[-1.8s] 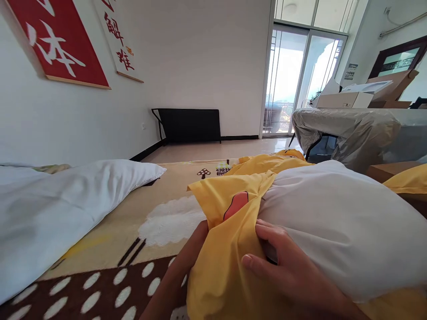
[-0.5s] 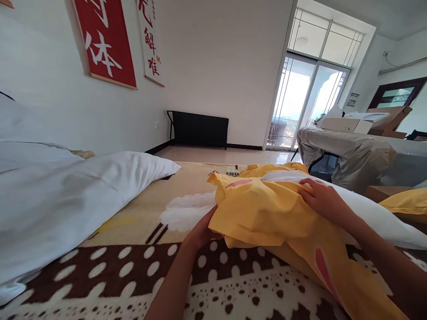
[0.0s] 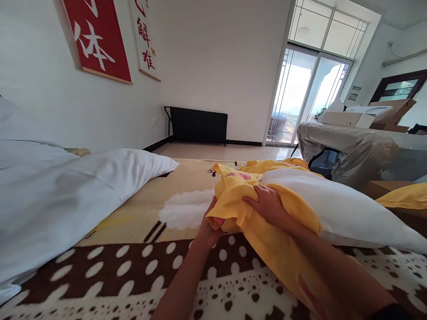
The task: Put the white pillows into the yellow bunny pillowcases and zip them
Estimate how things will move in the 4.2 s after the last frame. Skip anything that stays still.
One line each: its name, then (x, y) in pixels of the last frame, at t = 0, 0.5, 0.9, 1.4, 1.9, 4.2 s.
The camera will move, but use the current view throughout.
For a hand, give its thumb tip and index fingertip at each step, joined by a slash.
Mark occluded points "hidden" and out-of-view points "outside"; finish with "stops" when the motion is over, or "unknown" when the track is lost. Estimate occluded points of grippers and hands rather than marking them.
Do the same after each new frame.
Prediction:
yellow bunny pillowcase: (267, 229) (262, 228) (265, 217) (256, 215) (267, 204) (285, 194)
white pillow: (334, 206) (328, 200) (336, 198) (329, 205) (338, 196) (345, 197)
left hand: (221, 197)/(233, 196) (226, 199)/(232, 202) (229, 206)/(227, 205) (213, 195)/(213, 193) (185, 194)/(192, 191) (248, 221)/(242, 222)
right hand: (245, 196)/(253, 197) (247, 222)/(249, 217) (282, 191)/(281, 188) (272, 217)/(266, 213) (285, 191)/(283, 190) (270, 213)/(269, 218)

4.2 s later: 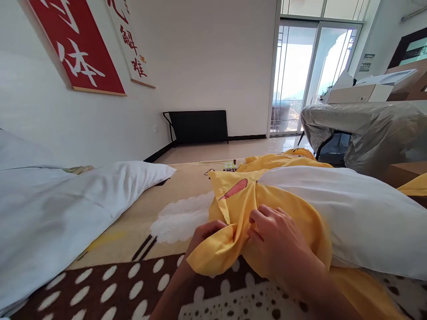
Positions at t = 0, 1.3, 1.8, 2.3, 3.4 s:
yellow bunny pillowcase: (274, 203) (280, 223) (276, 226) (292, 217) (259, 251)
right hand: (254, 230)/(253, 236) (232, 237)/(220, 210) (217, 266)/(203, 249) (237, 216)/(235, 205) (262, 210)/(262, 199)

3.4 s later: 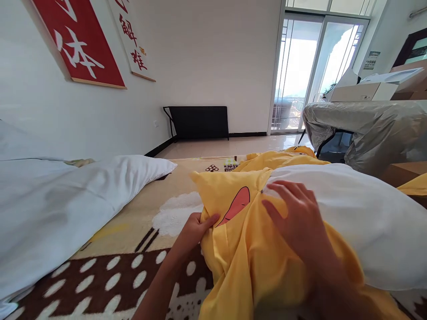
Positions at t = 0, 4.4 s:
yellow bunny pillowcase: (260, 244) (279, 221)
right hand: (265, 204)/(264, 194) (223, 240)/(225, 245)

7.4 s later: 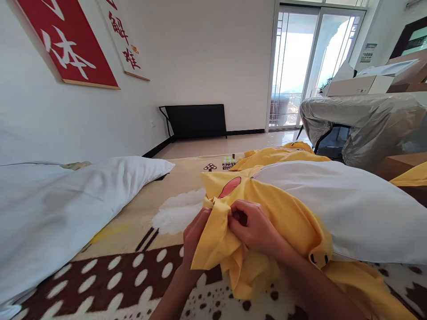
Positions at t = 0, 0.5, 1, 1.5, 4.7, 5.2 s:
left hand: (215, 220)/(217, 227) (219, 233)/(220, 223) (208, 223)/(200, 226) (218, 230)/(218, 224) (224, 223)/(219, 212) unknown
right hand: (231, 221)/(237, 225) (228, 217)/(231, 221) (231, 213)/(235, 217) (226, 224)/(231, 227) (224, 215)/(229, 223) (219, 221)/(230, 228)

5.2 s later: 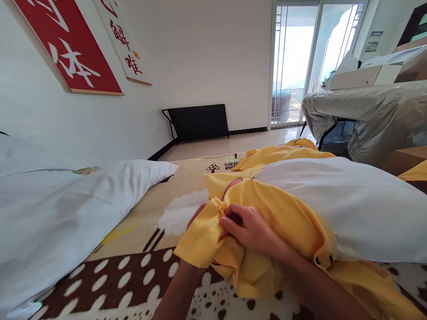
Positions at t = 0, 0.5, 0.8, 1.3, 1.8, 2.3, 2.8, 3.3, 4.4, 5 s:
right hand: (220, 222)/(231, 229) (220, 225)/(230, 229) (223, 217)/(231, 223) (225, 216)/(228, 223) (230, 207)/(234, 217) (222, 223)/(227, 229) (220, 223)/(226, 229) (222, 224)/(227, 227) (220, 227)/(224, 233) (223, 224)/(226, 230)

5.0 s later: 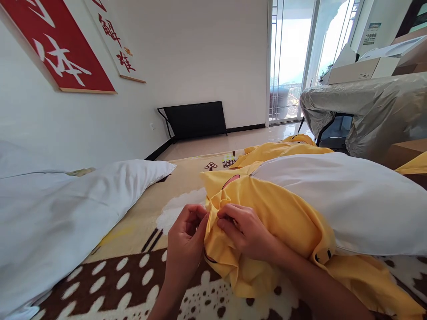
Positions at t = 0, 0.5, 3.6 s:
yellow bunny pillowcase: (280, 214) (280, 216) (239, 252)
left hand: (213, 214)/(206, 219) (221, 221)/(216, 224) (167, 216)/(171, 211)
right hand: (219, 223)/(222, 229) (221, 221)/(223, 227) (285, 312)/(243, 283)

